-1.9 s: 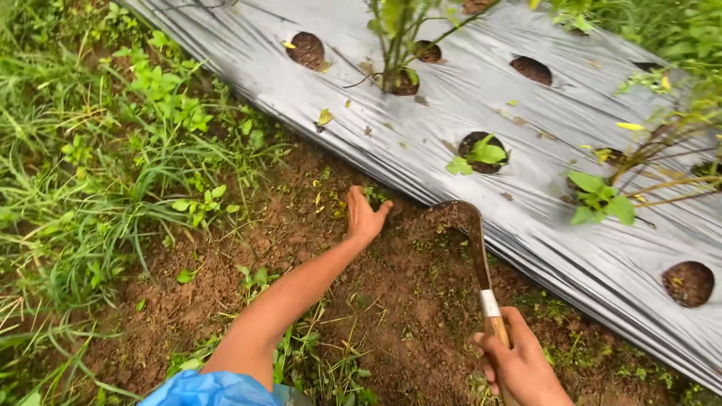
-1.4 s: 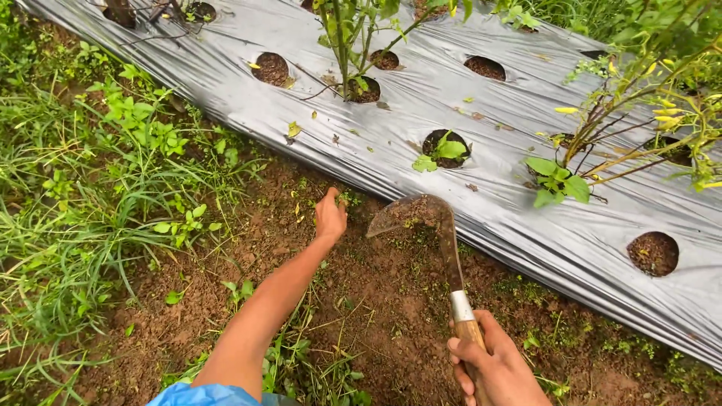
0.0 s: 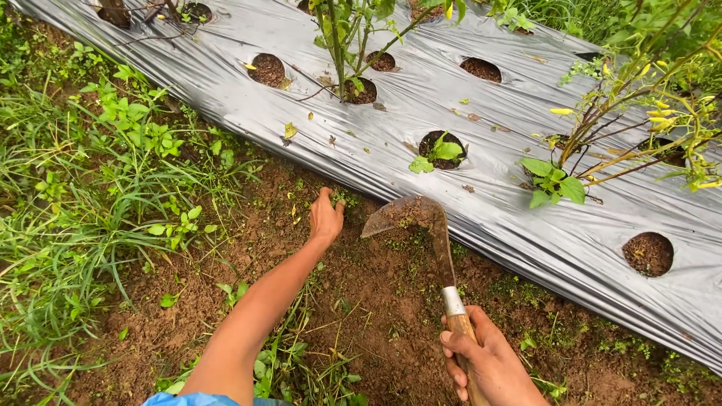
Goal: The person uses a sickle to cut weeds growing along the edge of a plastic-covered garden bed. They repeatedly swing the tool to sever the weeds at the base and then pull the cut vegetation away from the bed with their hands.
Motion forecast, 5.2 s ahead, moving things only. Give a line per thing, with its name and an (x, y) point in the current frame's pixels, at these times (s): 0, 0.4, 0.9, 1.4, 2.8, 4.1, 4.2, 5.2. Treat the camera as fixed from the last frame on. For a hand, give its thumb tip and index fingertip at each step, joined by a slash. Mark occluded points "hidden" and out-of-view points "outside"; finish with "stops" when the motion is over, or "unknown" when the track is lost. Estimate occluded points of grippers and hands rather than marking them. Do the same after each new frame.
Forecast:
sickle with wooden handle: (449, 286) (449, 285) (446, 284) (446, 283) (442, 279) (449, 271) (449, 270) (487, 262)
small handful of weed sprigs: (337, 198) (334, 196) (333, 197) (333, 197) (333, 195) (349, 204) (345, 203) (387, 229)
left hand: (338, 204)/(331, 193) (338, 200)/(329, 189) (333, 201)/(334, 193) (334, 202)/(334, 193) (328, 192)/(336, 195) (351, 205)/(348, 199) (347, 206)/(347, 199) (381, 243)/(398, 237)
right hand: (441, 337)/(442, 322) (442, 335)/(442, 322) (438, 334)/(439, 320) (440, 332)/(439, 320) (436, 327)/(436, 314) (441, 312)/(440, 305) (441, 312)/(442, 306) (472, 312)/(482, 304)

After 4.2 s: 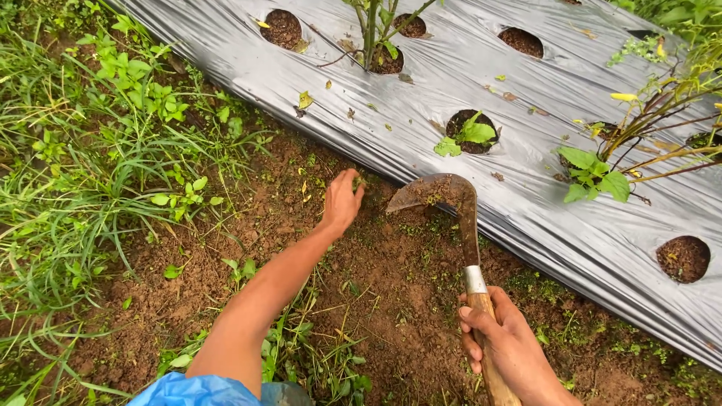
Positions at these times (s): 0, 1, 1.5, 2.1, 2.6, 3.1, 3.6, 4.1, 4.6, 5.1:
sickle with wooden handle: (473, 266) (519, 263) (562, 270) (570, 269) (559, 260) (534, 260) (527, 261) (506, 259) (488, 259) (490, 254)
bunch of cut leafy weeds: (291, 347) (291, 347) (291, 347) (291, 347) (291, 347) (291, 347) (291, 347) (291, 347) (264, 343) (312, 343)
small handful of weed sprigs: (358, 183) (401, 213) (422, 228) (463, 234) (434, 224) (421, 220) (399, 230) hidden hidden hidden
left hand: (360, 186)/(360, 178) (394, 226)/(412, 222) (423, 233)/(426, 222) (473, 234)/(468, 231) (456, 223)/(433, 217) (430, 223)/(425, 220) (390, 228)/(398, 229) (317, 274)/(271, 256) (288, 304)/(249, 262) (346, 309)/(348, 296)
right hand: (461, 311)/(461, 303) (499, 316)/(509, 307) (536, 323)/(549, 315) (542, 322)/(556, 311) (534, 306)/(543, 300) (516, 306)/(524, 296) (512, 305)/(519, 296) (494, 307)/(501, 298) (481, 307)/(484, 294) (486, 302)/(488, 289)

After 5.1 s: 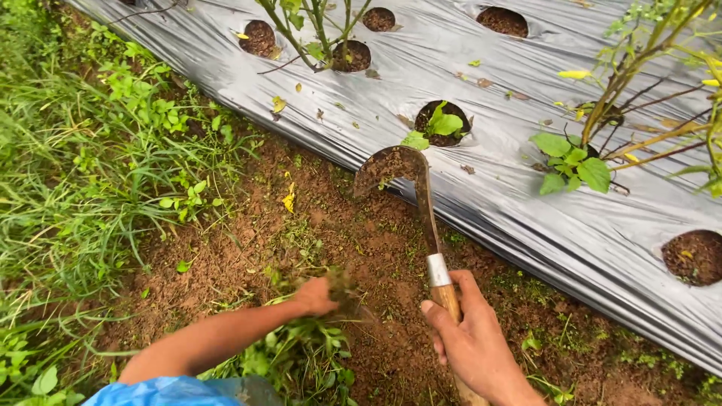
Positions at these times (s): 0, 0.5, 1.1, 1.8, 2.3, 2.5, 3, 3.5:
sickle with wooden handle: (435, 256) (423, 260) (365, 259) (343, 264) (342, 266) (323, 250) (298, 217) (287, 211)
bunch of cut leafy weeds: (296, 338) (300, 327) (299, 314) stops
left hand: (332, 307)/(336, 295) (330, 272)/(318, 274) (265, 221)/(262, 216) (252, 213)/(256, 217) (258, 200)/(259, 200) (249, 180)/(256, 170) (240, 146)/(244, 119) (239, 138)/(245, 134)
right hand: (426, 306)/(433, 292) (416, 295)/(423, 278) (367, 297)/(374, 279) (352, 305)/(354, 284) (349, 304)/(353, 285) (321, 284)/(332, 267) (292, 248)/(305, 232) (279, 240)/(294, 228)

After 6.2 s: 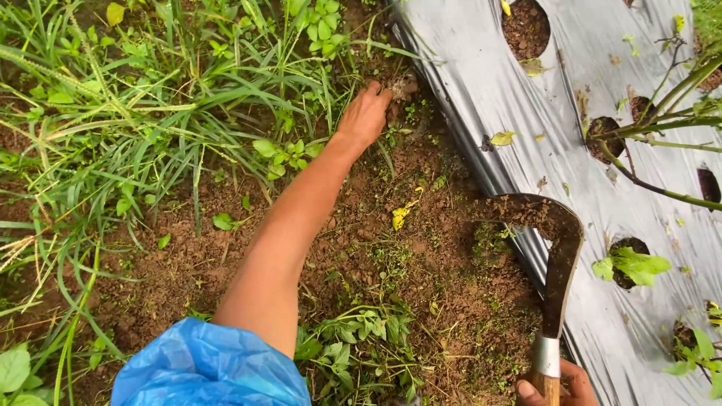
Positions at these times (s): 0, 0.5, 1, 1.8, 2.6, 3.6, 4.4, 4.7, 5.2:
sickle with wooden handle: (549, 329) (540, 325) (541, 326) (454, 254) (379, 184) (356, 173) (372, 185) (376, 180) (346, 170)
left hand: (363, 114)/(382, 104) (406, 72)/(389, 44) (407, 111)/(393, 73) (320, 112)/(333, 88) (315, 114)/(321, 109) (315, 121)/(319, 117) (307, 123)/(312, 118) (306, 131)/(312, 128) (307, 128)/(311, 125)
right hand: (518, 378)/(544, 364) (512, 371)/(537, 357) (510, 373)/(535, 357) (430, 270)/(432, 279) (358, 188)/(355, 190) (338, 180)/(336, 188) (347, 193)/(345, 200) (353, 183)/(352, 185) (328, 182)/(329, 186)

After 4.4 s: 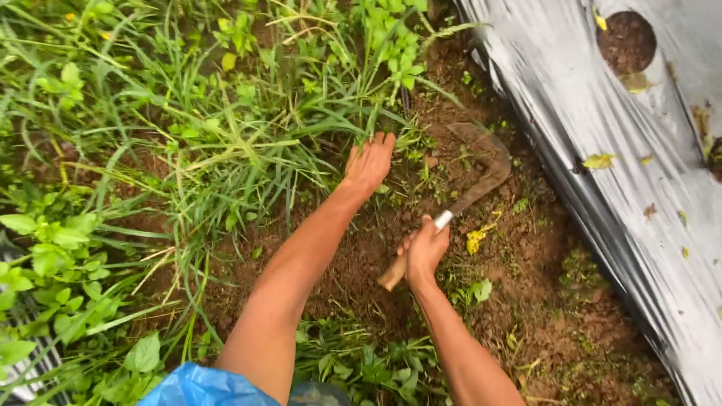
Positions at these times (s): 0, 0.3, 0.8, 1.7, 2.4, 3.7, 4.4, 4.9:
sickle with wooden handle: (449, 214) (453, 209) (423, 198) (423, 200) (418, 250) (443, 241) (431, 292) (440, 301)
left hand: (384, 153)/(389, 148) (383, 160)/(388, 158) (384, 158)/(388, 155) (383, 163)/(384, 161) (347, 181)/(353, 181) (343, 190)/(345, 189) (336, 200)/(347, 184) (331, 199)/(349, 187)
right hand: (423, 221)/(420, 228) (430, 211)/(428, 214) (405, 211)/(405, 214) (411, 213)/(410, 219) (404, 262)/(403, 269) (425, 249)/(422, 253) (411, 299)/(413, 308) (423, 310)/(422, 305)

